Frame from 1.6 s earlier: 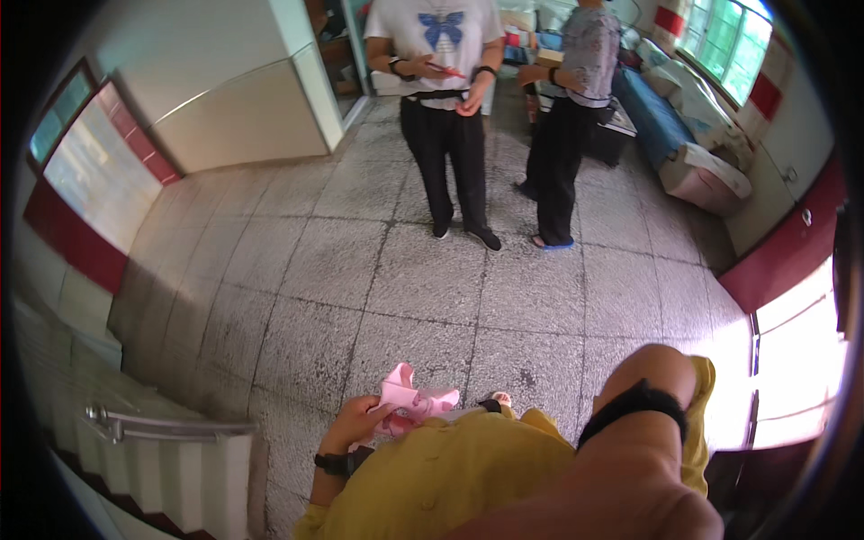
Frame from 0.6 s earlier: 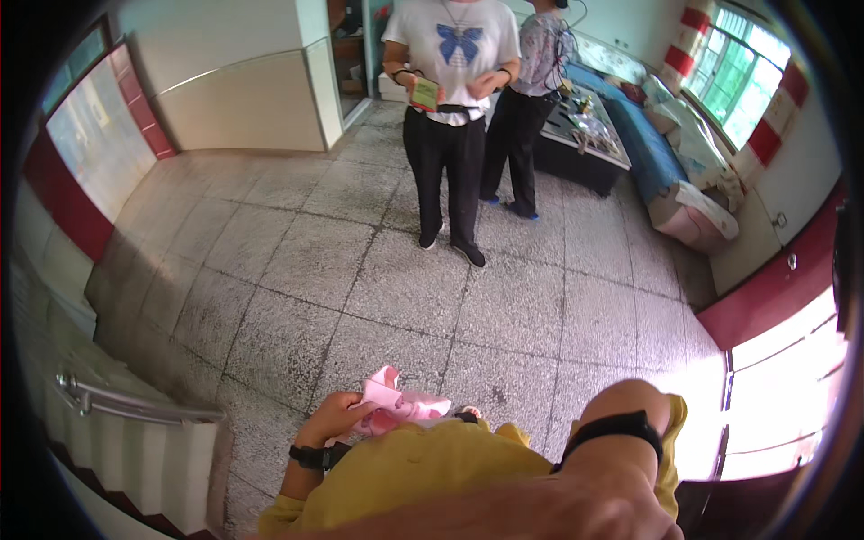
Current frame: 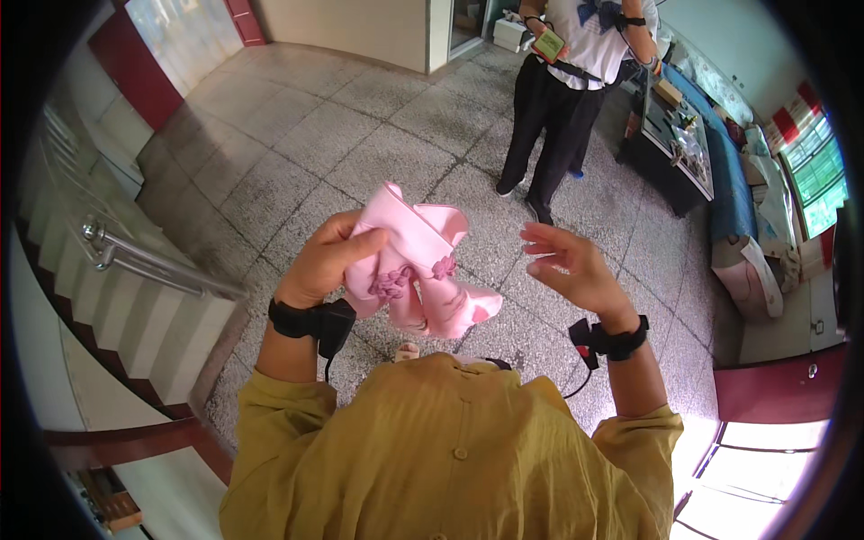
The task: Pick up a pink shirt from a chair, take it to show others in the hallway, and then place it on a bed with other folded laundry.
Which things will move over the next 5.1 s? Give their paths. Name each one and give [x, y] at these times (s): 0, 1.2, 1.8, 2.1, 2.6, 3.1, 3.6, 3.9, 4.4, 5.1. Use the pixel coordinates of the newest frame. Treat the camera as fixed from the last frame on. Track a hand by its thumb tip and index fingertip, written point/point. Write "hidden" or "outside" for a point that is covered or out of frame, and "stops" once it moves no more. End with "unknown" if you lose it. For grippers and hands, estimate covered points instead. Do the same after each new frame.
pink embroidered shirt: [412, 265] [468, 205] [458, 244] [449, 271] [449, 262] [468, 212] [472, 224] [472, 228] [453, 206] [432, 189]
left hand: [387, 238]/[401, 237] [399, 158]/[411, 157] [398, 209]/[401, 212] [382, 224]/[383, 228] [389, 209]/[384, 214] [416, 184]/[409, 171] [401, 172]/[395, 161] [363, 158]/[368, 152] [355, 154]/[360, 154] [354, 144]/[349, 135]
right hand: [534, 265]/[531, 223] [562, 155]/[551, 155] [548, 198]/[543, 209] [529, 250]/[527, 249] [533, 227]/[523, 227] [554, 170]/[552, 179] [564, 190]/[562, 190] [571, 178]/[565, 182] [560, 166]/[545, 171] [538, 146]/[534, 138]

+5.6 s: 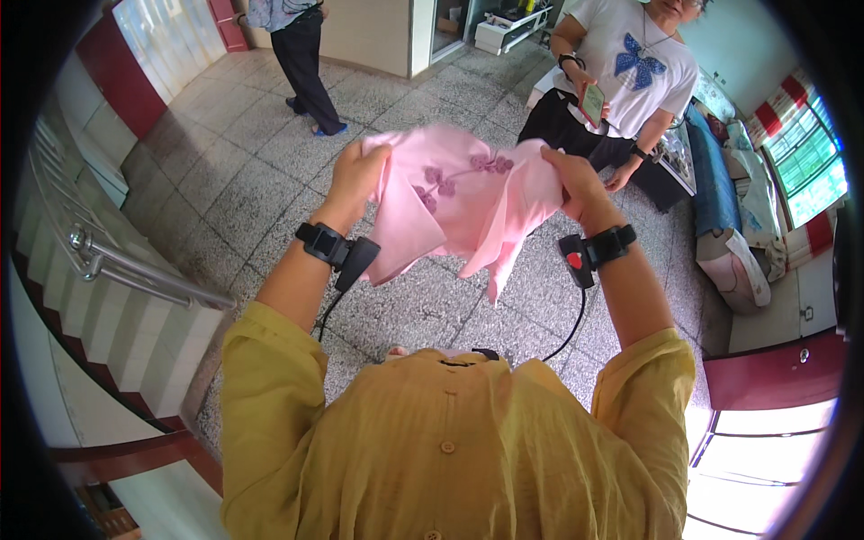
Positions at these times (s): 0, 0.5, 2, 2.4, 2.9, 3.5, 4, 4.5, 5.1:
pink embroidered shirt: [456, 200] [502, 202] [537, 178] [492, 292] [477, 295] [464, 259] [388, 257] [423, 265] [462, 257]
left hand: [385, 142]/[387, 144] [463, 155]/[458, 164] [428, 210]/[468, 197] [485, 379]/[521, 369] [468, 295]/[495, 277] [435, 280]/[442, 250] [384, 262]/[395, 238] [433, 282]/[443, 258] [405, 288]/[398, 243]
right hand: [544, 143]/[537, 153] [555, 146]/[539, 158] [647, 112]/[589, 83] [578, 218]/[577, 194] [507, 292]/[492, 251] [467, 220]/[466, 231] [478, 240]/[469, 224] [463, 250]/[444, 248] [493, 277]/[487, 255]

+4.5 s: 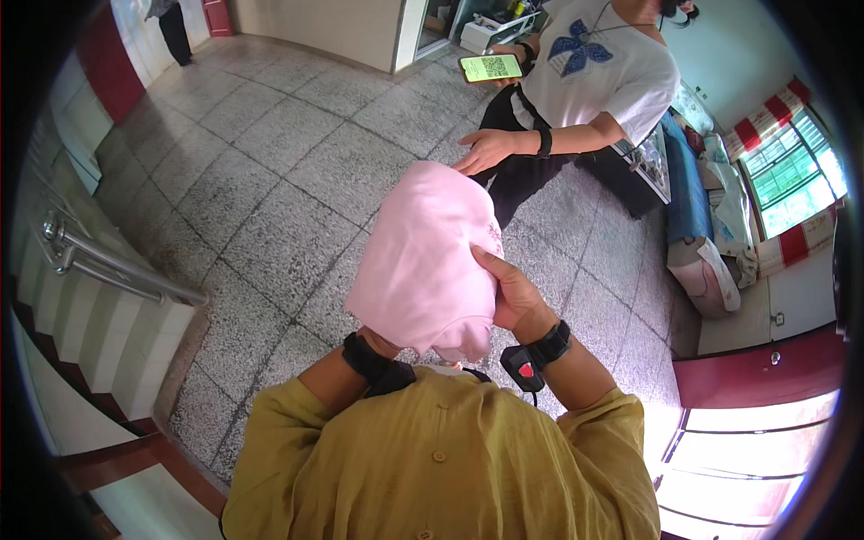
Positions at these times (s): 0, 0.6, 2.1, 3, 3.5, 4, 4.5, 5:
pink embroidered shirt: [429, 259] [474, 253] [443, 284] [451, 338] [431, 256] [463, 249] [379, 235] [370, 252]
left hand: [440, 277]/[447, 253] [411, 283]/[401, 236] [431, 307]/[443, 279] [430, 356]/[434, 296] [370, 248]/[367, 225] [365, 246]/[371, 237] [369, 250]/[385, 238] [339, 295]/[357, 261]
right hand: [477, 245]/[452, 243] [506, 273]/[499, 251] [477, 275]/[437, 288] [457, 339]/[441, 313] [485, 222]/[467, 223] [492, 249]/[489, 231] [416, 323]/[397, 289] [430, 282]/[445, 250]

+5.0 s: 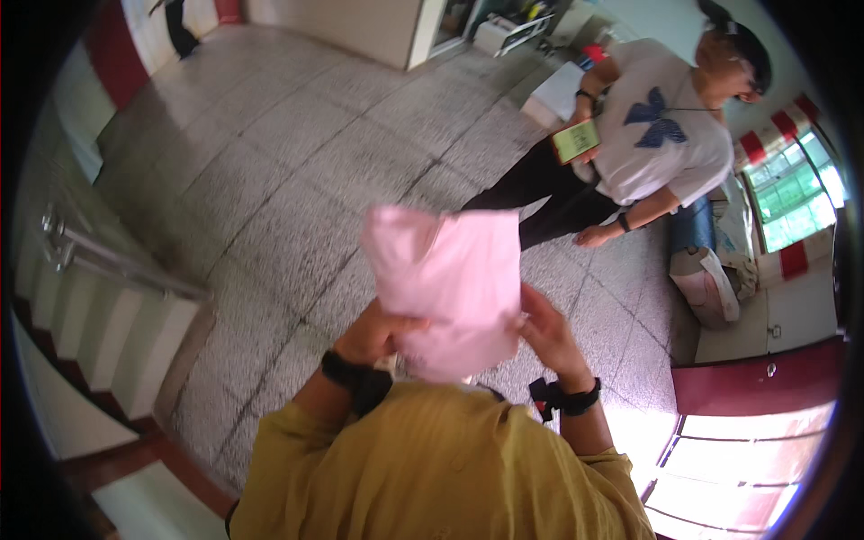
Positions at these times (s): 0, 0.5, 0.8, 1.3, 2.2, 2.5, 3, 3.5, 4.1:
pink embroidered shirt: [448, 286] [485, 370] [536, 410] [531, 454] outside outside outside hidden hidden
left hand: [422, 334]/[435, 295] [459, 401]/[473, 365] [459, 419]/[465, 402] [546, 487]/[539, 460] outside outside outside unknown
right hand: [511, 318]/[517, 283] [528, 392]/[508, 357] [558, 404]/[542, 385] [549, 484]/[543, 467] outside outside outside outside unknown

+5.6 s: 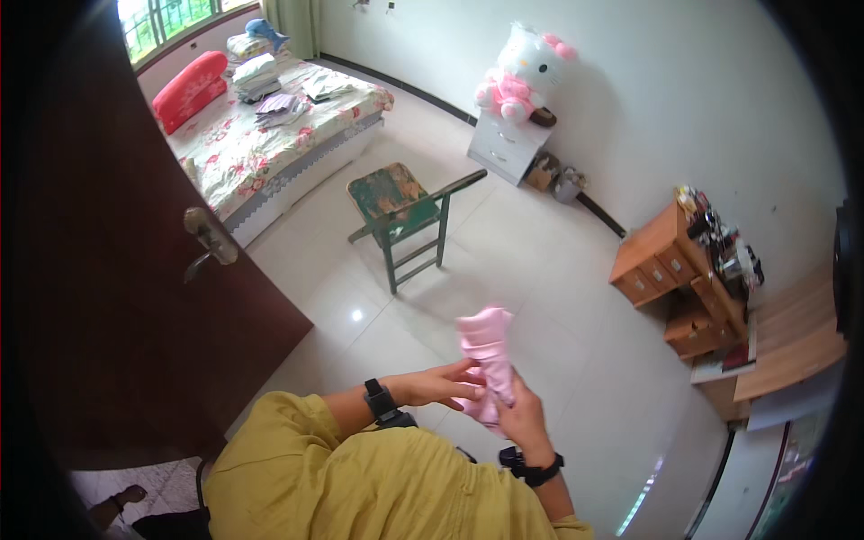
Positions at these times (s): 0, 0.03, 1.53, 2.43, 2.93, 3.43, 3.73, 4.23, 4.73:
pink embroidered shirt: [487, 363] [487, 344] [509, 86] [455, 35] [406, 29] [368, 33] [357, 33] [338, 36] [314, 32]
left hand: [478, 389]/[487, 369] [489, 367]/[494, 346] [512, 86]/[498, 87] [461, 37]/[452, 37] [409, 27]/[403, 29] [352, 47]/[352, 50] [336, 49]/[335, 51] [293, 56]/[294, 57] [273, 62]/[274, 63]
right hand: [502, 394]/[514, 364] [501, 376]/[515, 343] [571, 104]/[567, 105] [477, 40]/[470, 41] [412, 24]/[408, 32] [370, 31]/[367, 33] [359, 30]/[357, 33] [341, 33]/[341, 35] [319, 28]/[319, 31]

